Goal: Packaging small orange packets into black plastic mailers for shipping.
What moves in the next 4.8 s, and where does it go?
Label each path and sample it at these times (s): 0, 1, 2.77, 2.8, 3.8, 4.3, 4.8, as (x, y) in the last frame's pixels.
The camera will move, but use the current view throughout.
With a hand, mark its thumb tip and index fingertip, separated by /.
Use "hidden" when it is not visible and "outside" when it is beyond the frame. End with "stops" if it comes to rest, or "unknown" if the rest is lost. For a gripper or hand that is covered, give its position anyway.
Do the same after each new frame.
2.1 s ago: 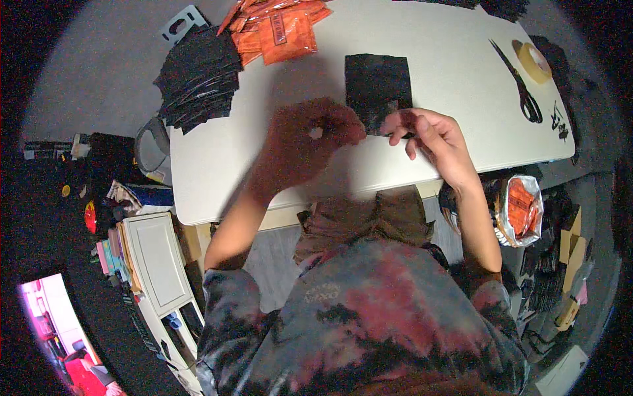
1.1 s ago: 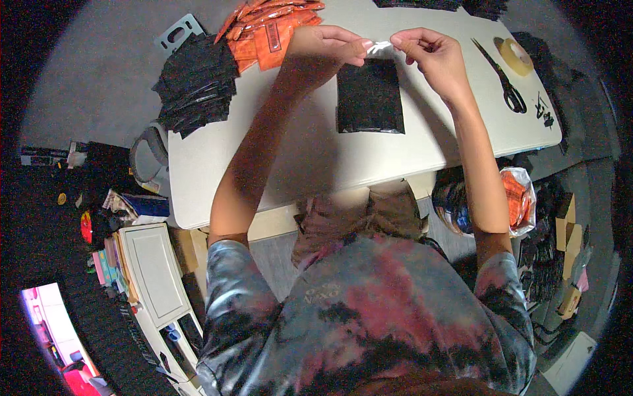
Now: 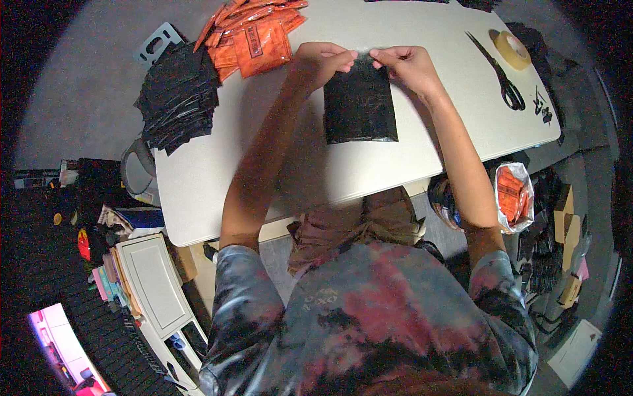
strip of clear tape: (364, 58) (361, 65) (359, 71) (360, 71) (365, 66) (365, 66) (363, 59)
left hand: (354, 54)/(348, 59) (352, 65)/(345, 68) (356, 77)/(355, 68) (357, 78)/(356, 69) (362, 72)/(349, 53) (353, 68)/(343, 57) (350, 59)/(342, 50)
right hand: (371, 56)/(372, 59) (369, 60)/(378, 69) (369, 70)/(369, 67) (370, 74)/(369, 70) (374, 67)/(382, 47) (380, 59)/(392, 59) (375, 63)/(385, 70)

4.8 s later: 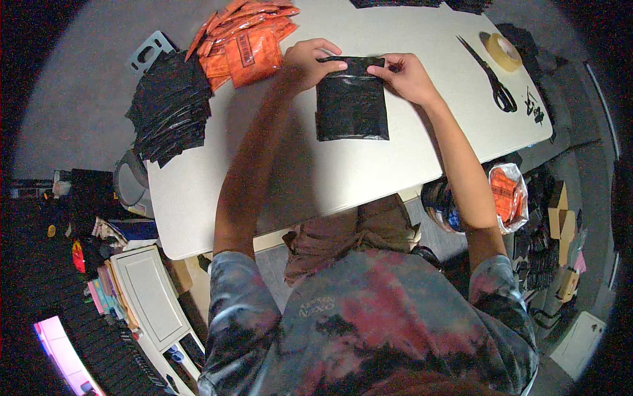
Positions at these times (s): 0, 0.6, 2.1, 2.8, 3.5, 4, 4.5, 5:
black plastic mailer: (351, 100) (350, 109) (359, 119) (357, 118) (361, 118) (361, 118) (360, 121) (392, 87)
left hand: (343, 67)/(335, 58) (326, 89)/(325, 76) (336, 115)/(330, 102) (336, 117)/(333, 104) (336, 122)/(332, 98) (338, 121)/(334, 99) (336, 123)/(331, 100) (368, 85)/(359, 67)
right hand: (368, 70)/(378, 77) (371, 85)/(365, 70) (360, 104)/(351, 74) (345, 133)/(339, 95) (351, 133)/(348, 96) (353, 135)/(349, 102) (430, 70)/(428, 45) (494, 58)/(498, 47)

